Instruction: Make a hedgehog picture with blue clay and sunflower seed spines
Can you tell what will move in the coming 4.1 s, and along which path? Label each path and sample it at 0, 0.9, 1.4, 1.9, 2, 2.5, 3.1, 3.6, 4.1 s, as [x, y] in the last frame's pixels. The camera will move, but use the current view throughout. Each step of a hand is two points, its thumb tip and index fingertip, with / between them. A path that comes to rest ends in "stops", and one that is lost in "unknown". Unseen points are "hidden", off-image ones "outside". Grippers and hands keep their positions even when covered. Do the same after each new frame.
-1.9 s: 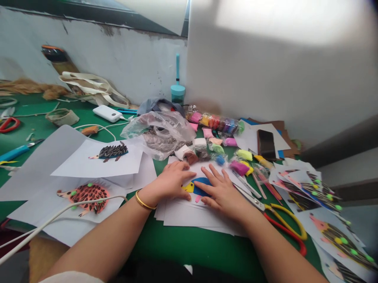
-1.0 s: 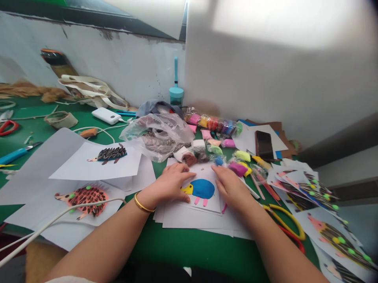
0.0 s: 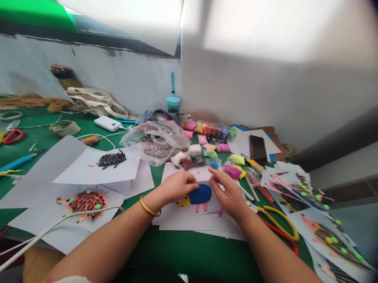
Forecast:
left hand: [199, 186]/[196, 188] [201, 182]/[197, 188] [201, 181]/[198, 187] [199, 176]/[196, 181] [198, 173]/[196, 178] [198, 173]/[196, 179] [200, 178]/[195, 182] [199, 177]/[196, 182] [201, 184]/[196, 189]
right hand: [213, 182]/[208, 169] [206, 187]/[206, 168] [205, 189]/[205, 169] [204, 188]/[206, 169] [204, 187]/[206, 170] [204, 187]/[202, 182] [202, 191]/[199, 189] [202, 193]/[200, 192] [202, 196]/[201, 197]

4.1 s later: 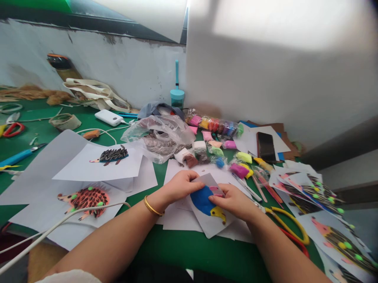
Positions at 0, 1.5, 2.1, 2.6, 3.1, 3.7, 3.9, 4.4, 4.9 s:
white paper card with blue clay hedgehog: [207, 201] [207, 180] [213, 176] [211, 177] [210, 178] [208, 187] stops
left hand: [207, 183]/[201, 188] [201, 170]/[202, 168] [206, 176]/[206, 169] [203, 173]/[203, 168] [204, 173]/[207, 167] [208, 186]/[208, 181] stops
right hand: [209, 196]/[206, 197] [218, 184]/[214, 184] [215, 180]/[212, 178] [213, 182]/[212, 185] [211, 183]/[213, 169] [209, 190]/[207, 175] [209, 189]/[206, 177] stops

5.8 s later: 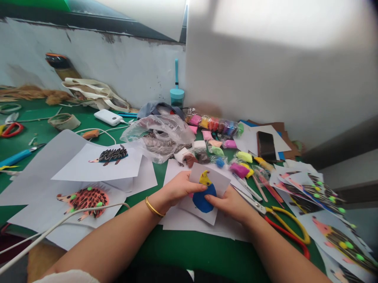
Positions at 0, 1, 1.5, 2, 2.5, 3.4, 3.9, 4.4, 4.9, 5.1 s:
white paper card with blue clay hedgehog: [205, 193] [205, 195] [206, 196] [206, 193] [206, 192] [208, 186] [208, 188] [207, 189] stops
left hand: [210, 189]/[210, 182] [212, 190]/[210, 182] [213, 190]/[210, 183] [210, 182]/[207, 180] [209, 181]/[207, 179] [213, 187]/[211, 181] [212, 186]/[210, 180] [209, 179]/[208, 177] [211, 187]/[208, 179] [211, 187]/[208, 180]
right hand: [206, 196]/[200, 184] [211, 184]/[204, 179] [209, 183]/[205, 174] [216, 179]/[209, 173] [215, 179]/[208, 175] [211, 184]/[205, 176] [208, 186]/[203, 178] [208, 188]/[204, 178] [208, 188]/[203, 183] [206, 190]/[202, 185]

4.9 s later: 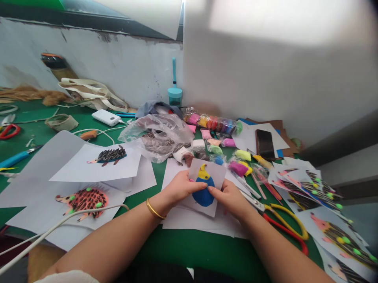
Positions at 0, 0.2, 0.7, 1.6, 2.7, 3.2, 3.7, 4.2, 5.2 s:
white paper card with blue clay hedgehog: [204, 189] [203, 189] [203, 191] [207, 186] [209, 181] [206, 183] [206, 185] [209, 181] [208, 184]

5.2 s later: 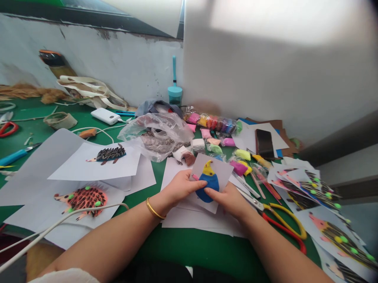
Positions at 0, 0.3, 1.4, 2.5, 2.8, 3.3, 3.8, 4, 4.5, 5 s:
white paper card with blue clay hedgehog: [208, 183] [206, 184] [209, 184] [207, 181] [205, 179] [206, 177] [206, 175] [206, 177] [206, 182] [205, 184]
left hand: [210, 183]/[207, 181] [209, 184]/[209, 179] [212, 190]/[209, 179] [210, 184]/[209, 174] [209, 181]/[207, 172] [210, 183]/[208, 173] stops
right hand: [205, 188]/[200, 174] [204, 189]/[199, 178] [208, 182]/[204, 174] [209, 181]/[203, 177] [208, 182]/[203, 181] [205, 186]/[201, 179] [206, 184]/[201, 181] [205, 186]/[201, 180] stops

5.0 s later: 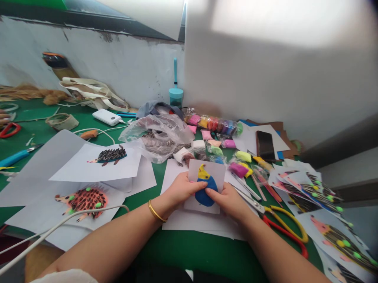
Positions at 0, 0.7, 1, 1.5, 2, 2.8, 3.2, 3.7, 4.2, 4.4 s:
left hand: [211, 184]/[209, 176] [210, 183]/[208, 176] [208, 180]/[208, 175] [205, 175]/[205, 169] [208, 181]/[207, 174] [209, 181]/[206, 171] [209, 182]/[205, 170] [210, 184]/[206, 169] [208, 181]/[205, 173] [209, 182]/[207, 174]
right hand: [205, 188]/[200, 182] [210, 182]/[205, 172] [210, 182]/[205, 174] [208, 185]/[205, 178] [207, 185]/[204, 181] [206, 186]/[203, 182] [206, 185]/[202, 186] [210, 181]/[204, 178] [206, 186]/[202, 186] [206, 185]/[202, 184]

